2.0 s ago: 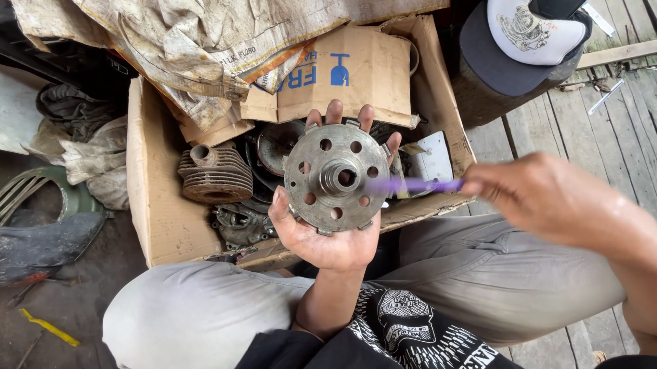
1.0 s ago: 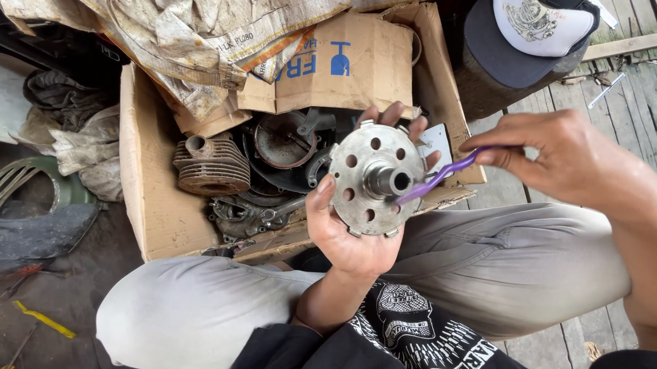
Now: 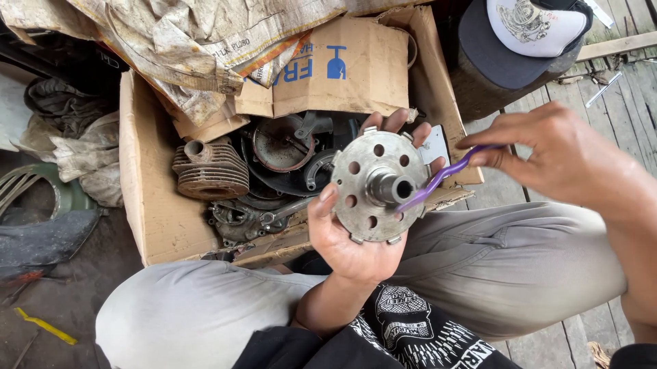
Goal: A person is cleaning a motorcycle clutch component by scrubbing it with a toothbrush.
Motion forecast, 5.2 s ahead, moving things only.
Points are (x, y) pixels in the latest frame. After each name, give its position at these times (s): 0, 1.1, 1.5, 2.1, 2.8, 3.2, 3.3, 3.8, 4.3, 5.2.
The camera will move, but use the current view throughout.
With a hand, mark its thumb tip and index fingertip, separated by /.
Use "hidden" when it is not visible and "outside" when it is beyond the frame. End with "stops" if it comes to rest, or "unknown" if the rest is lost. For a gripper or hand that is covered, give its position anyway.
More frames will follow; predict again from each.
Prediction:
round metal clutch hub with holes: (379, 186) (394, 186) (347, 184) (359, 182) (371, 181) (357, 176) (349, 172) (332, 173) (324, 176) (317, 185)
purple toothbrush: (454, 168) (464, 168) (441, 190) (450, 169) (455, 158) (453, 172) (452, 193) (442, 182) (456, 174) (453, 174)
left hand: (330, 187)/(377, 119) (352, 183)/(410, 118) (290, 194)/(322, 125) (310, 186)/(349, 119) (314, 178)/(372, 113) (298, 173)/(350, 112) (288, 172)/(341, 111) (270, 182)/(312, 113) (264, 190)/(298, 117) (272, 223)/(282, 128)
right hand: (473, 160)/(459, 144) (484, 169)/(477, 176) (459, 190)/(448, 180) (477, 173)/(459, 151) (477, 149)/(469, 136) (483, 181)/(472, 173) (480, 205)/(470, 187) (468, 189)/(458, 176) (483, 182)/(472, 172) (476, 181)/(471, 171)

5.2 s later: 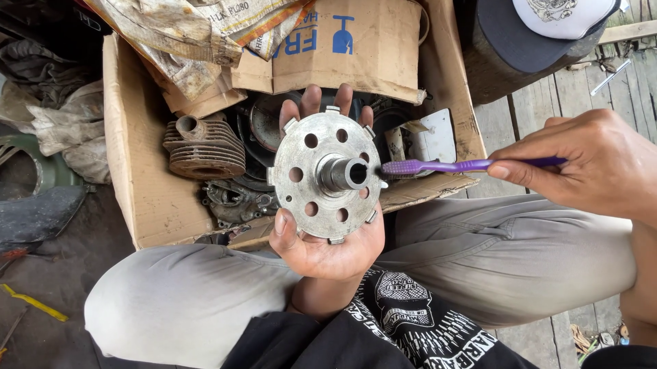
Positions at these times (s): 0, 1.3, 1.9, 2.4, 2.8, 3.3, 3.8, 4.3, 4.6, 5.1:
round metal clutch hub with holes: (328, 174) (321, 195) (329, 169) (345, 159) (341, 166) (350, 173) (340, 172) (347, 174) stops
purple toothbrush: (470, 165) (456, 197) (479, 152) (471, 158) (451, 197) (466, 141) (483, 143) (479, 153) stops
left hand: (280, 217)/(289, 109) (300, 261)/(264, 147) (260, 189)/(298, 112) (260, 155)/(324, 108) (273, 174)/(315, 104) (286, 190)/(327, 105) (276, 189)/(313, 106) (297, 194)/(330, 101) (289, 188)/(327, 101) (290, 185)/(330, 101)
right hand: (495, 174)/(489, 162) (488, 209)/(474, 190) (506, 159)/(502, 152) (498, 168)/(493, 158) (476, 207)/(466, 192) (488, 153)/(493, 158) (506, 155)/(510, 153) (499, 163)/(501, 156) (502, 163)/(503, 154) (504, 159)/(505, 146)

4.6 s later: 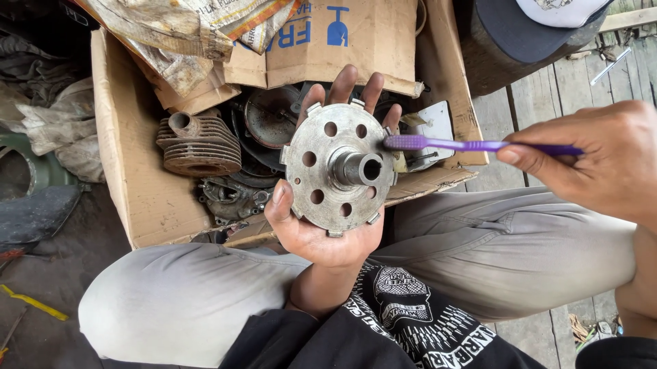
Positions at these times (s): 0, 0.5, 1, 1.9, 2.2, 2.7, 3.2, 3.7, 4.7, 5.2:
round metal clutch hub with holes: (340, 167) (341, 167) (341, 169) (354, 161) (356, 160) (364, 156) (357, 160) (362, 173) (379, 167) (401, 171)
purple toothbrush: (478, 146) (481, 142) (478, 144) (472, 152) (474, 152) (481, 129) (470, 160) (467, 150) (474, 116) (463, 148)
left hand: (281, 186)/(319, 94) (281, 182)/(322, 94) (274, 185)/(319, 94) (287, 163)/(348, 85) (289, 159)/(351, 85) (302, 142)/(372, 77) (290, 158)/(352, 87) (298, 178)/(351, 95) (316, 152)/(385, 84) (360, 145)/(426, 97)
right hand: (501, 156)/(502, 146) (503, 152)/(504, 138) (504, 155)/(499, 151) (496, 169)/(496, 165) (497, 167)/(497, 158) (498, 138)/(495, 116) (490, 163)/(479, 143) (488, 156)/(478, 135) (504, 126)/(490, 112) (493, 157)/(477, 137)

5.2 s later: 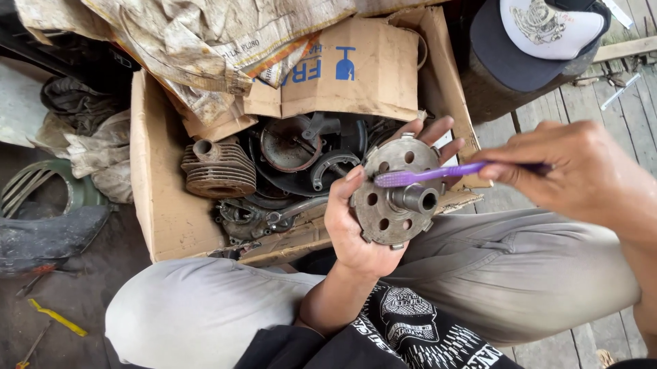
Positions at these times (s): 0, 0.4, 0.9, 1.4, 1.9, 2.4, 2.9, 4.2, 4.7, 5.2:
round metal clutch hub with holes: (398, 191) (411, 194) (409, 193) (406, 193) (408, 195) (401, 189) (407, 192) (395, 190) (383, 186) (363, 177)
purple toothbrush: (459, 170) (466, 156) (465, 165) (465, 167) (465, 164) (465, 158) (466, 162) (477, 148) (478, 148) (474, 166)
left hand: (360, 167)/(419, 125) (380, 151)/(443, 134) (381, 154)/(437, 134) (375, 154)/(432, 131) (380, 155)/(435, 134) (369, 155)/(425, 129) (379, 156)/(437, 133) (358, 156)/(418, 126) (339, 159)/(399, 126) (309, 166)/(364, 116)
right hand: (487, 178)/(471, 160) (494, 159)/(486, 136) (492, 170)/(484, 157) (489, 170)/(480, 156) (488, 162)/(478, 153) (487, 163)/(482, 149) (486, 165)/(480, 152) (495, 153)/(496, 145) (498, 155)/(498, 147) (500, 178)/(492, 168)

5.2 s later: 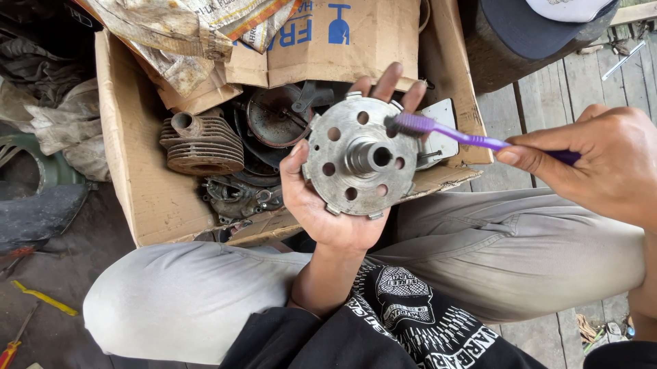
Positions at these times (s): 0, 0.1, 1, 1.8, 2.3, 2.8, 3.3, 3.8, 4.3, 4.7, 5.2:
round metal clutch hub with holes: (361, 156) (356, 155) (364, 157) (346, 161) (338, 158) (340, 159) (342, 159) (341, 160) (362, 168) (395, 178) (351, 159)
purple toothbrush: (480, 141) (477, 149) (459, 170) (463, 176) (463, 162) (479, 132) (469, 154) (463, 177) (480, 123) (469, 141) (466, 155)
left hand: (300, 143)/(364, 84) (295, 142)/(358, 82) (304, 146)/(364, 82) (279, 163)/(333, 85) (272, 160)/(320, 85) (273, 162)/(324, 86) (273, 160)/(329, 83) (275, 160)/(330, 82) (295, 175)/(351, 91) (342, 175)/(396, 97) (285, 155)/(348, 85)
right hand: (509, 155)/(500, 144) (505, 166)/(497, 148) (488, 176)/(476, 154) (498, 190)/(481, 169) (493, 169)/(486, 157) (499, 144)/(497, 125) (498, 159)/(490, 151) (496, 189)/(484, 169) (500, 140)/(498, 128) (483, 165)/(481, 156) (491, 176)/(483, 163)

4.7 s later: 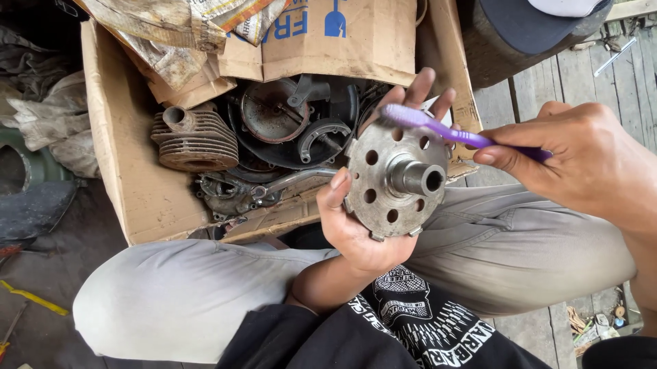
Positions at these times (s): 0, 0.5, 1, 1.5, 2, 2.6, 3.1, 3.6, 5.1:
round metal clutch hub with holes: (397, 176) (351, 157) (340, 153) (341, 154) (344, 155) (342, 157) (342, 159) stops
purple toothbrush: (468, 138) (465, 152) (459, 168) (448, 192) (464, 132) (461, 151) (470, 127) (454, 170) (450, 188)
left hand: (342, 174)/(398, 93) (284, 154)/(349, 81) (271, 153)/(330, 75) (273, 150)/(333, 75) (272, 151)/(331, 78) (271, 153)/(329, 80) (271, 154)/(330, 82) (276, 153)/(334, 78) (275, 155)/(337, 81)
right hand: (483, 163)/(481, 153) (491, 173)/(482, 160) (489, 171)/(476, 160) (476, 206)/(465, 186) (501, 146)/(486, 141) (490, 165)/(480, 152) (501, 143)/(491, 123) (485, 179)/(466, 166) (480, 200)/(463, 179)

